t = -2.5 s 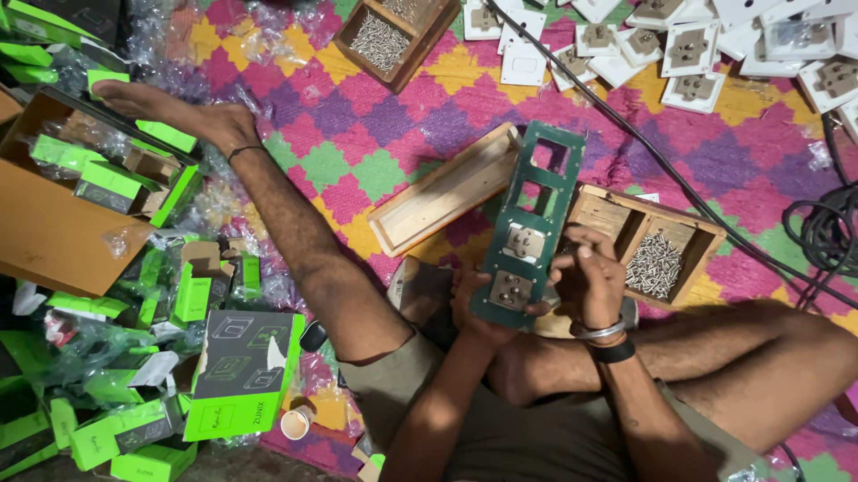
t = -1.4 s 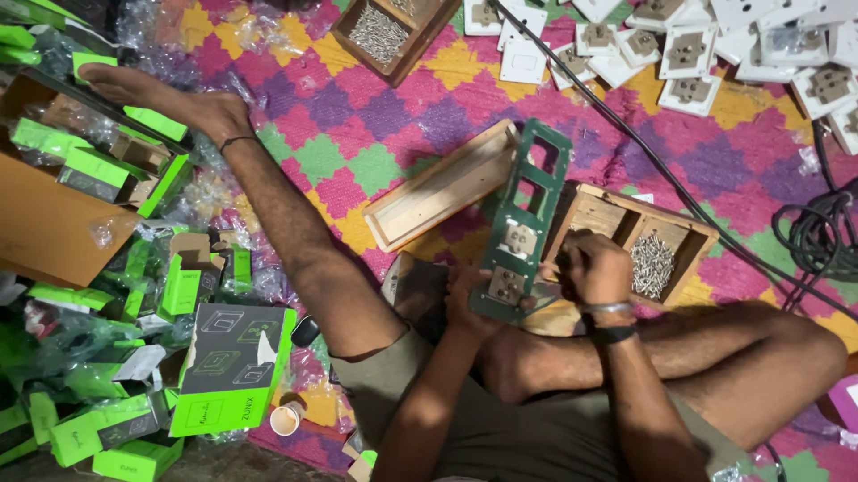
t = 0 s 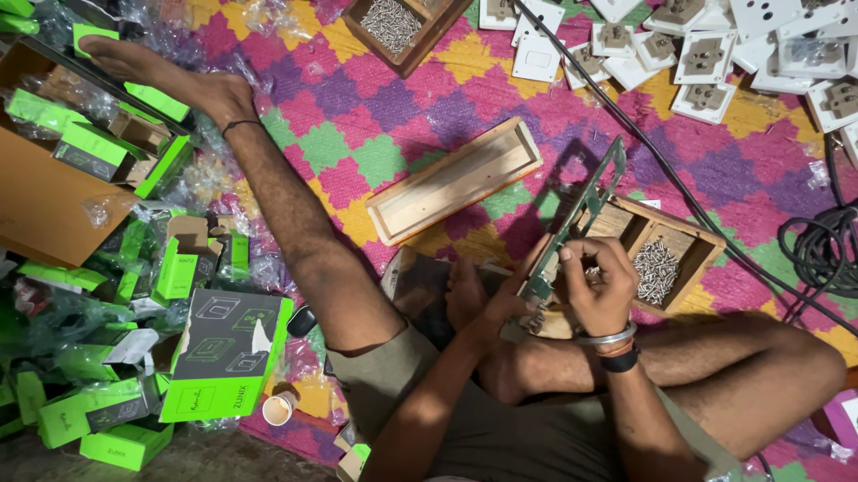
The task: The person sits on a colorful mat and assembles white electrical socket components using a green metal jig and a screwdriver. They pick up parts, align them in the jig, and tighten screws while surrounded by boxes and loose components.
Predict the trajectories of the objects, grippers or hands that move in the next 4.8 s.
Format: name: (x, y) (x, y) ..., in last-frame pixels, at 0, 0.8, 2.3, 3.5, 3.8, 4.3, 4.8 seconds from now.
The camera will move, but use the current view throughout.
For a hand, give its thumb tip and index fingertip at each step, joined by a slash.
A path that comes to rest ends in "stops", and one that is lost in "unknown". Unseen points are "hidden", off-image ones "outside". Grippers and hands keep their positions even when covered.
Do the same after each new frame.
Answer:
green switchboard plate with cutouts: (574, 222) (579, 240) (548, 192) (565, 199) (560, 198) (546, 195) (545, 192)
left hand: (532, 311)/(548, 240) (545, 321)/(557, 245) (473, 255)/(503, 241) (497, 261)/(508, 237) (499, 255)/(512, 243) (482, 254)/(511, 240) (483, 254)/(507, 241)
right hand: (569, 252)/(574, 248) (575, 248)/(592, 249) (573, 251)/(578, 243) (564, 252)/(559, 248) (557, 250)/(558, 247) (559, 270)/(555, 257) (574, 258)/(581, 250)

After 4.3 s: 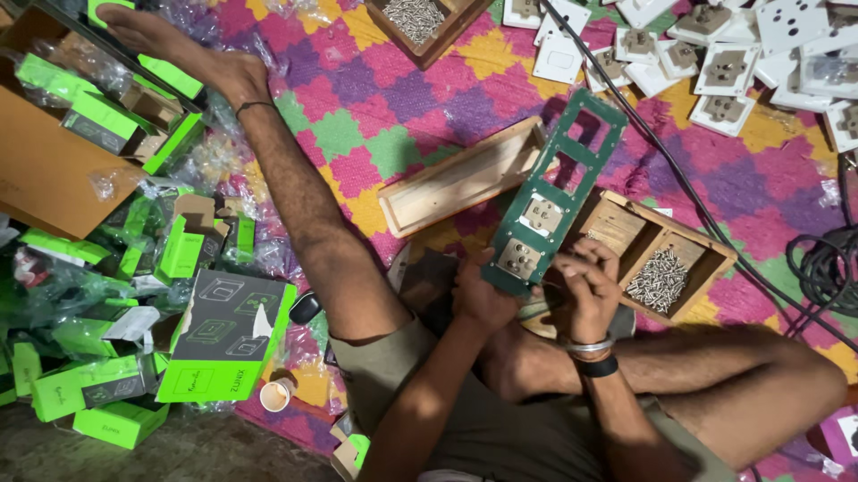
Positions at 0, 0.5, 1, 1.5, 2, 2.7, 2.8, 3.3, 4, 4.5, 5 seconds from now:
green switchboard plate with cutouts: (555, 191) (554, 189) (570, 193) (590, 214) (595, 216) (599, 218) (600, 220) (600, 219) (601, 219) (607, 216) (587, 236)
left hand: (486, 247)/(516, 235) (487, 248)/(512, 235) (532, 289)/(509, 259) (533, 284)/(545, 242) (536, 282)/(548, 245) (538, 283)/(552, 246) (539, 282)/(554, 246) (539, 282)/(554, 245) (544, 286)/(555, 247) (551, 290)/(559, 249) (559, 287)/(569, 238)
right hand: (564, 267)/(561, 254) (577, 256)/(584, 249) (587, 250)/(590, 245) (565, 256)/(566, 243) (568, 253)/(573, 244) (579, 254)/(586, 245) (570, 260)/(580, 250) (567, 260)/(574, 249) (568, 257)/(579, 248) (590, 239)/(605, 243) (586, 235)/(606, 236)

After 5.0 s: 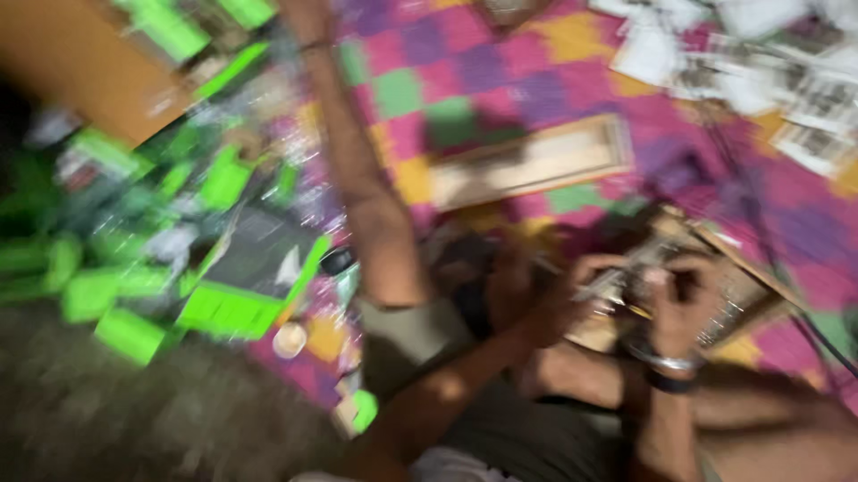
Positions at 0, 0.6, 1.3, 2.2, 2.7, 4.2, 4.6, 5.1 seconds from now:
green switchboard plate with cutouts: (641, 257) hidden hidden (697, 345) (738, 380) (674, 250) (690, 254) (693, 248)
white module with brown back: (815, 160) (815, 160) (815, 160) (815, 160) (815, 160) (815, 160) outside outside
left hand: (603, 300)/(622, 254) (628, 394)/(656, 351) (634, 308)/(643, 277) (621, 370)/(641, 294) (658, 420)/(656, 332) (617, 300)/(615, 214) (640, 302)/(630, 214) (636, 297)/(636, 211)
right hand: (637, 256)/(657, 261) (398, 139)/(413, 137) (220, 43)/(251, 47) (692, 354)/(645, 361) (731, 388)/(695, 370) outside outside outside

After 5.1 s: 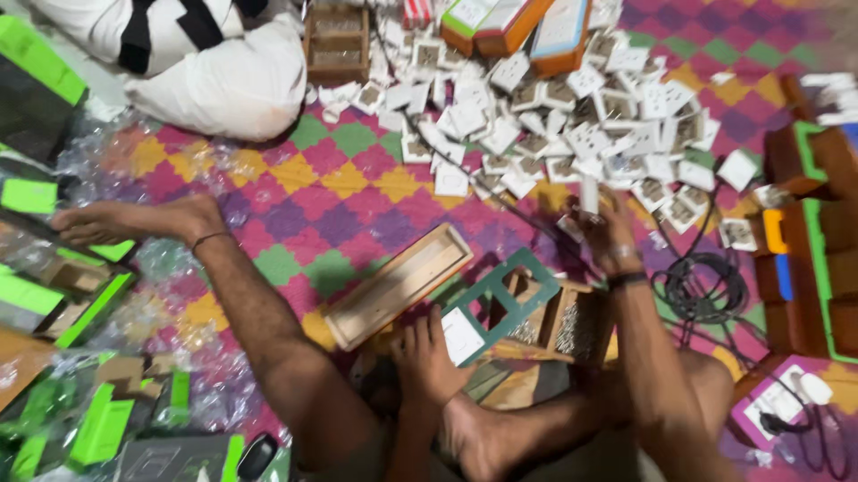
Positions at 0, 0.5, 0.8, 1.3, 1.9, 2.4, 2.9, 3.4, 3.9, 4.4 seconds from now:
green switchboard plate with cutouts: (483, 311) (477, 330) (483, 339) (481, 343) (483, 340) (475, 324) (472, 330) (474, 330) (474, 326) (475, 316)
white square switch module: (590, 198) (571, 304) (517, 346) (494, 342) (494, 335) (480, 321) (481, 324) (484, 325) (484, 320) (485, 308)
white module with brown back: (554, 209) (556, 229) stops
left hand: (475, 363)/(435, 305) (481, 369)/(434, 315) (472, 375)/(441, 316) (472, 382)/(445, 325) (469, 384)/(439, 322) (468, 375)/(429, 316) (463, 371)/(431, 317) (465, 367)/(434, 315) (463, 362)/(435, 310) (476, 349)/(433, 301)
right hand: (597, 204)/(586, 190) (594, 296)/(570, 286) (524, 343)/(530, 334) (508, 334)/(519, 325) (524, 335)/(523, 323) (557, 342)/(556, 334) (546, 341)/(545, 338) (522, 351)/(514, 340) (521, 336)/(516, 330) (517, 314)/(529, 312)

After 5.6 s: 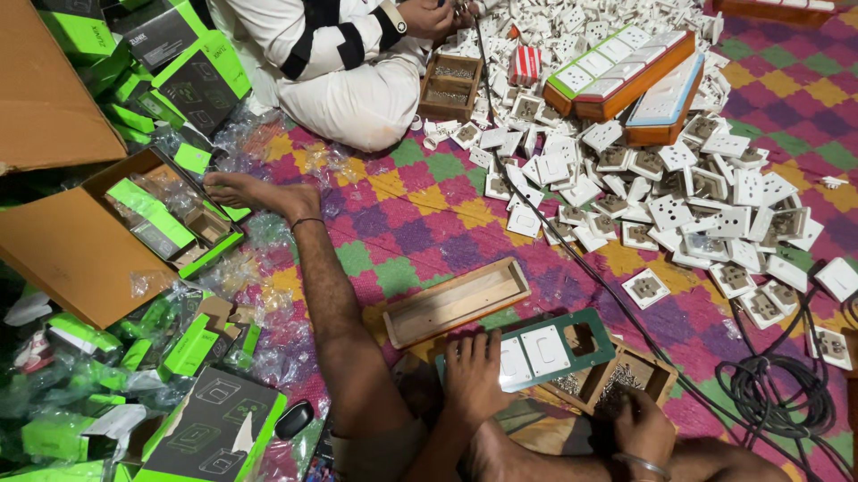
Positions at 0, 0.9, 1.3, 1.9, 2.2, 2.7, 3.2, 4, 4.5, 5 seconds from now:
green switchboard plate with cutouts: (530, 353) (534, 368) (535, 361) (534, 346) (530, 347) (535, 353) (544, 369) stops
white square switch module: (544, 349) (548, 365) (551, 359) (547, 342) (547, 343) (550, 349) (560, 367) stops
left hand: (520, 391)/(495, 329) (519, 401)/(502, 341) (521, 393)/(503, 334) (527, 391)/(495, 328) (526, 386)/(498, 324) (521, 388)/(501, 326) (525, 400)/(512, 340) (527, 403)/(522, 344) (531, 404)/(518, 339) (532, 402)/(515, 342)
right hand: (622, 400)/(625, 388) (551, 400)/(551, 395) (544, 379)/(558, 388) (603, 379)/(608, 380) (601, 403)/(604, 377) (609, 392)/(616, 379) (613, 387)/(608, 383) (590, 359)/(590, 360) (605, 355)/(618, 361) (630, 420)/(632, 414)

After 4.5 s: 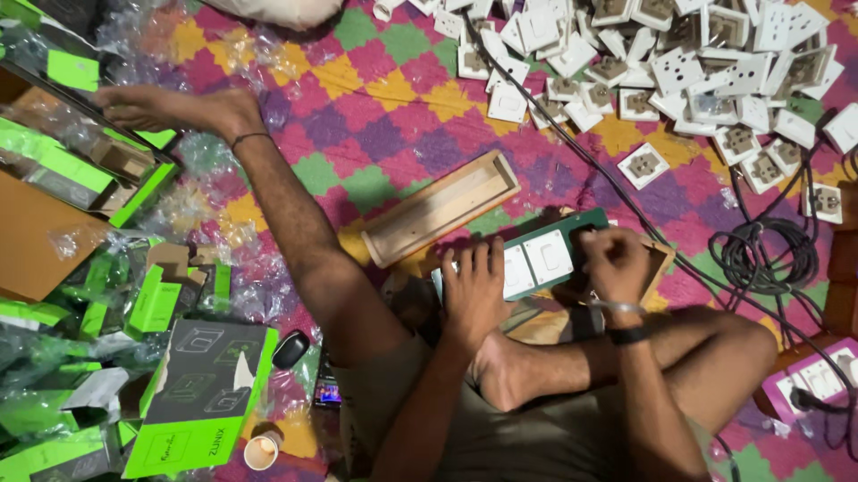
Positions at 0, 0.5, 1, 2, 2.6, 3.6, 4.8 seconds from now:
green switchboard plate with cutouts: (530, 261) (528, 260) (528, 263) (529, 265) (546, 242) (501, 255) (491, 292)
white square switch module: (547, 256) (545, 254) (546, 259) (545, 259) (559, 234) hidden (505, 271)
left hand: (514, 294)/(496, 232) (515, 292)/(493, 235) (508, 298)/(494, 237) (509, 297)/(503, 233) (538, 283)/(501, 219) (410, 126)/(327, 76) (473, 303)/(443, 279)
right hand: (589, 233)/(601, 238) (611, 291)/(613, 285) (585, 289)/(582, 278) (547, 246)/(543, 244) (616, 245)/(609, 253) (554, 256)/(564, 249) (550, 256)/(548, 253)

